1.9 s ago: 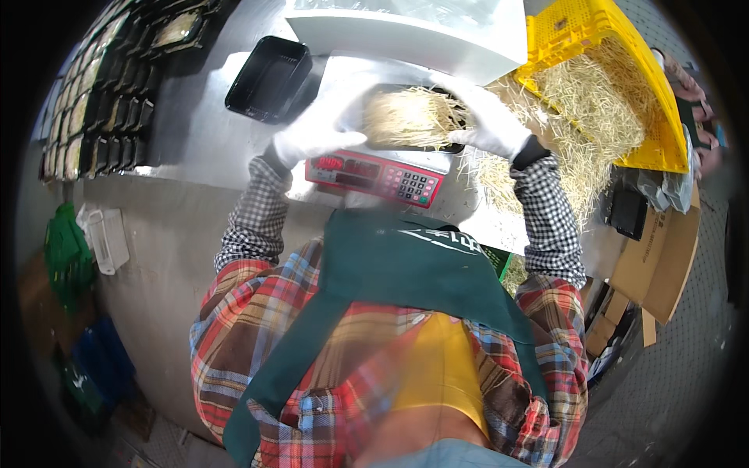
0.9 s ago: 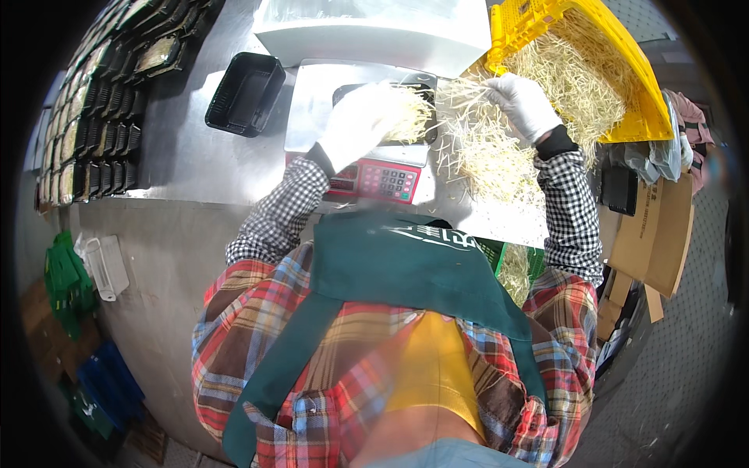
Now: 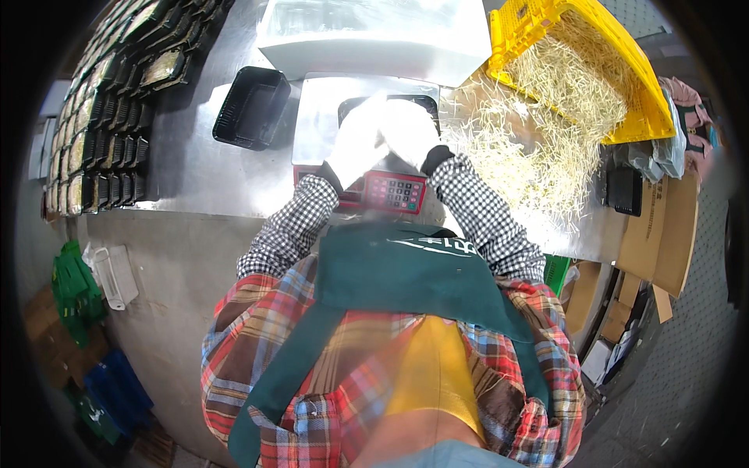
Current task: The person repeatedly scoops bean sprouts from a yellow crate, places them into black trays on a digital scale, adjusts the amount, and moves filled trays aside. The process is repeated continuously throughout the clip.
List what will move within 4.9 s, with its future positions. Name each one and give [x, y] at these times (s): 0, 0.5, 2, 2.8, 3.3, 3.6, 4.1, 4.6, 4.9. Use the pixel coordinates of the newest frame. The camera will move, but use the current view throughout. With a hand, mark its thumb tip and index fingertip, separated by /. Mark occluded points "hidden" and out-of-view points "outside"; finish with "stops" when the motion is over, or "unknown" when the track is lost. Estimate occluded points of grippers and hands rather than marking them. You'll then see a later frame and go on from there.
bunch of bean sprouts: [391, 126] [391, 127] [385, 128] [399, 127] [385, 130] [364, 130] [364, 130] [378, 127] [395, 124]
left hand: [388, 141]/[385, 99] [382, 123]/[381, 99] [338, 112]/[346, 86] [393, 117]/[399, 100] [440, 157]/[446, 120] [498, 184]/[502, 172] [491, 186]/[493, 164] [375, 155]/[336, 123] [395, 139]/[392, 96]
right hand: [380, 130]/[381, 126] [392, 111]/[389, 103] [543, 181]/[541, 172] [442, 123]/[442, 116] [522, 184]/[526, 179] [508, 185]/[516, 163] [561, 166]/[559, 161] [416, 122]/[412, 109] [413, 143]/[408, 97]

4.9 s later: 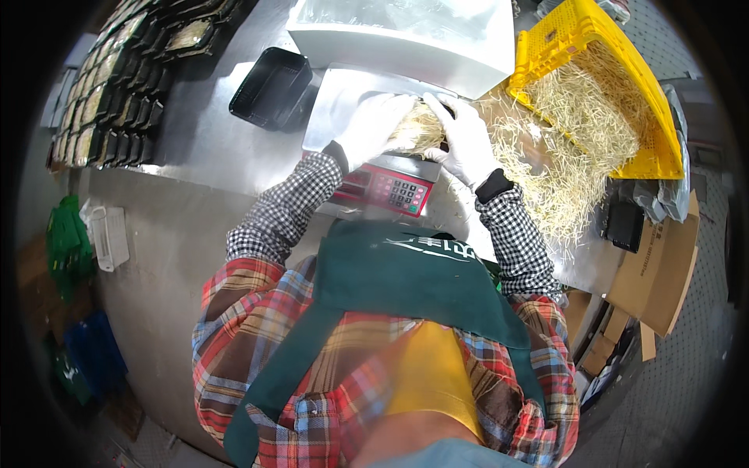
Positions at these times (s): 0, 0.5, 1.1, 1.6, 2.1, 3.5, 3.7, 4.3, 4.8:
left hand: [408, 139]/[412, 97] [408, 143]/[402, 85] [402, 112]/[408, 105] [389, 140]/[388, 83] [393, 133]/[393, 93] [376, 140]/[383, 81] [381, 134]/[383, 92] [393, 109]/[396, 84] [383, 117]/[379, 106]
right hand: [425, 146]/[427, 100] [411, 122]/[414, 100] [408, 114]/[404, 107] [423, 150]/[432, 96] [423, 136]/[427, 97] [416, 150]/[435, 105] [424, 142]/[443, 109] [452, 111]/[450, 102] [473, 134]/[474, 124]

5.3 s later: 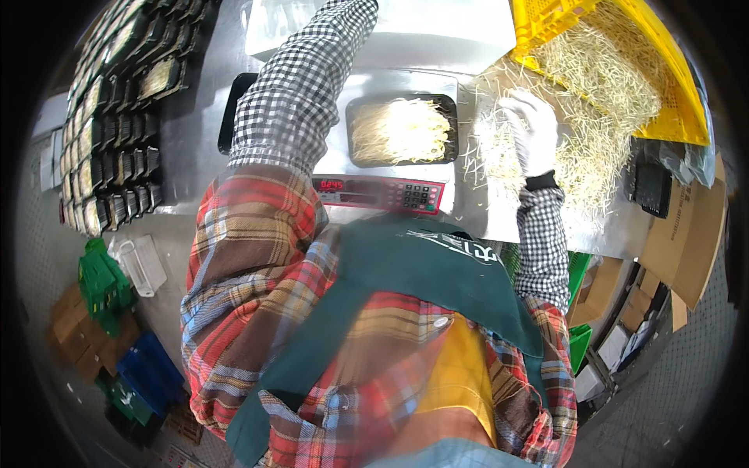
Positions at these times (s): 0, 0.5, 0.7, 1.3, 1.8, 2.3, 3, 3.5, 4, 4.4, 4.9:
black plastic tray: [403, 130] [403, 130] [403, 130] [403, 130] [403, 130] [403, 130] [401, 128] [402, 128] [388, 136] [379, 126] [166, 66]
clear plastic lid: hidden hidden hidden [318, 31] [388, 162] [401, 131] [401, 126] [403, 127] [388, 134] [375, 125] [164, 65]
bunch of bean sprouts: [400, 130] [400, 130] [400, 130] [400, 130] [400, 130] [400, 130] [411, 128] [404, 129] [387, 137] [373, 129] [165, 64]
left hand: [365, 198]/[359, 183] [369, 202]/[364, 185] [372, 199]/[367, 180] [277, 32]/[285, 15] [372, 186]/[385, 186] [412, 134]/[392, 92] [403, 122]/[389, 87] [370, 99]/[343, 85] [328, 152]/[344, 163] [379, 147]/[379, 146] [150, 87]/[153, 89]
right hand: [508, 114]/[505, 103] [528, 176]/[526, 170] [522, 162]/[521, 154] [460, 107]/[458, 98] [493, 115]/[467, 91] [431, 100]/[423, 85] [433, 98]/[434, 90] [443, 111]/[447, 112] [415, 98]/[429, 70] [376, 86]/[381, 81] [431, 133]/[427, 121]

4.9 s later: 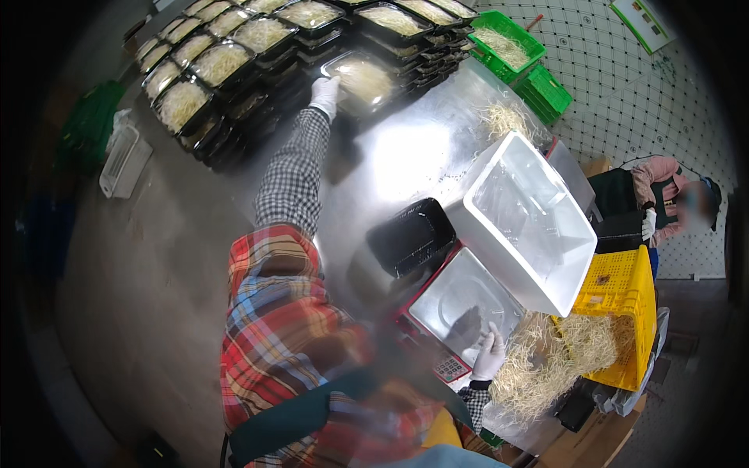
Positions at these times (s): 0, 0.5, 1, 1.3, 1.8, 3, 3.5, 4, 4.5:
black plastic tray: [410, 236] [410, 236] [404, 228] [391, 209] [484, 306] hidden [483, 302] stops
bunch of bean sprouts: hidden hidden hidden hidden hidden [535, 383] [528, 385] [536, 387] [520, 356]
left hand: [331, 79]/[330, 83] [340, 77]/[331, 76] [406, 229]/[405, 216] [387, 204]/[379, 194] [461, 310]/[466, 300] [542, 369]/[546, 365] [528, 370]/[538, 363] [532, 390]/[535, 389] [511, 364]/[516, 350]
right hand: [490, 331]/[491, 321] [471, 343]/[473, 335] [501, 394]/[516, 391] [492, 394]/[524, 388] [550, 375]/[564, 385] [531, 395]/[547, 382] [522, 395]/[546, 391] [528, 390]/[542, 387] [513, 368]/[542, 345]

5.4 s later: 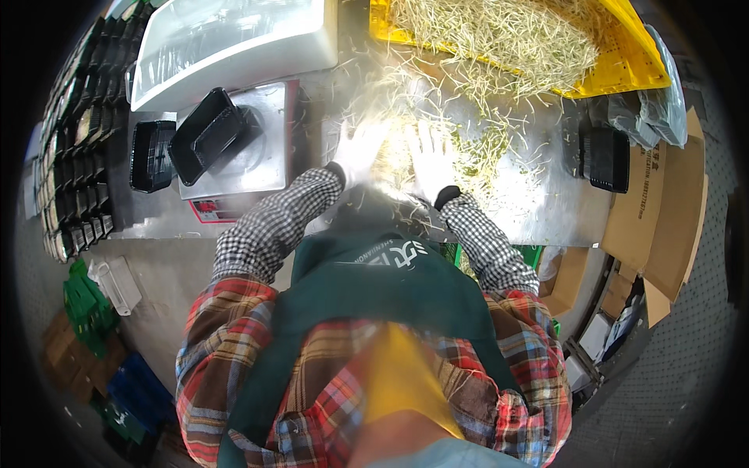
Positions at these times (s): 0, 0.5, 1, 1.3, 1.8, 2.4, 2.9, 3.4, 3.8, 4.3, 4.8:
black plastic tray: [205, 136] [205, 136] [205, 136] [205, 136] [205, 136] [205, 136] [205, 136] [205, 136] [217, 127] [286, 116] [242, 148]
bunch of bean sprouts: [396, 152] [395, 137] [413, 142] [428, 110] [376, 139] [442, 134] [373, 121] [365, 117] [419, 106] [286, 119] [220, 157]
left hand: [375, 155]/[389, 120] [373, 134]/[381, 115] [373, 142]/[381, 127] [365, 122]/[379, 99] [366, 159]/[365, 106] [375, 143]/[380, 126] [355, 162]/[355, 154] [347, 174]/[354, 159] [192, 151]/[181, 144] [246, 122]/[249, 90] [238, 158]/[204, 130]
right hand: [410, 171]/[418, 123] [417, 156]/[414, 109] [444, 147]/[442, 122] [443, 130]/[445, 100] [390, 159]/[394, 110] [457, 145]/[457, 119] [392, 138]/[397, 80] [371, 140]/[379, 90] [425, 111]/[424, 96] [311, 136]/[309, 99] [245, 165]/[212, 130]

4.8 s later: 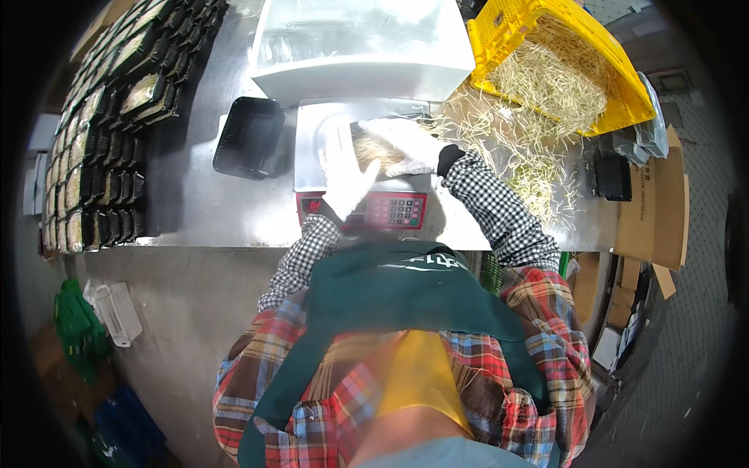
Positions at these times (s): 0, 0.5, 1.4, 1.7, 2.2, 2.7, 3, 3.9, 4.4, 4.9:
bunch of bean sprouts: [378, 150] [410, 147] [392, 150] [397, 148] [405, 145] stops
bunch of bean sprouts: hidden hidden hidden hidden hidden hidden hidden [501, 76] [518, 144] [507, 148]
left hand: [375, 159]/[345, 123] [393, 154]/[392, 122] [345, 125]/[346, 110] [388, 146]/[386, 120] [385, 159]/[391, 123] [474, 183]/[476, 151] [482, 114]/[465, 93] [498, 79]/[493, 72] [507, 149]/[504, 145] [481, 148]/[499, 131]
right hand: [387, 166]/[363, 124] [423, 160]/[408, 119] [415, 136]/[409, 125] [399, 142]/[392, 128] [430, 178]/[430, 157] [520, 165]/[522, 150] [550, 130]/[551, 125] [505, 88]/[513, 59] [524, 135]/[516, 109] [499, 170]/[511, 137]

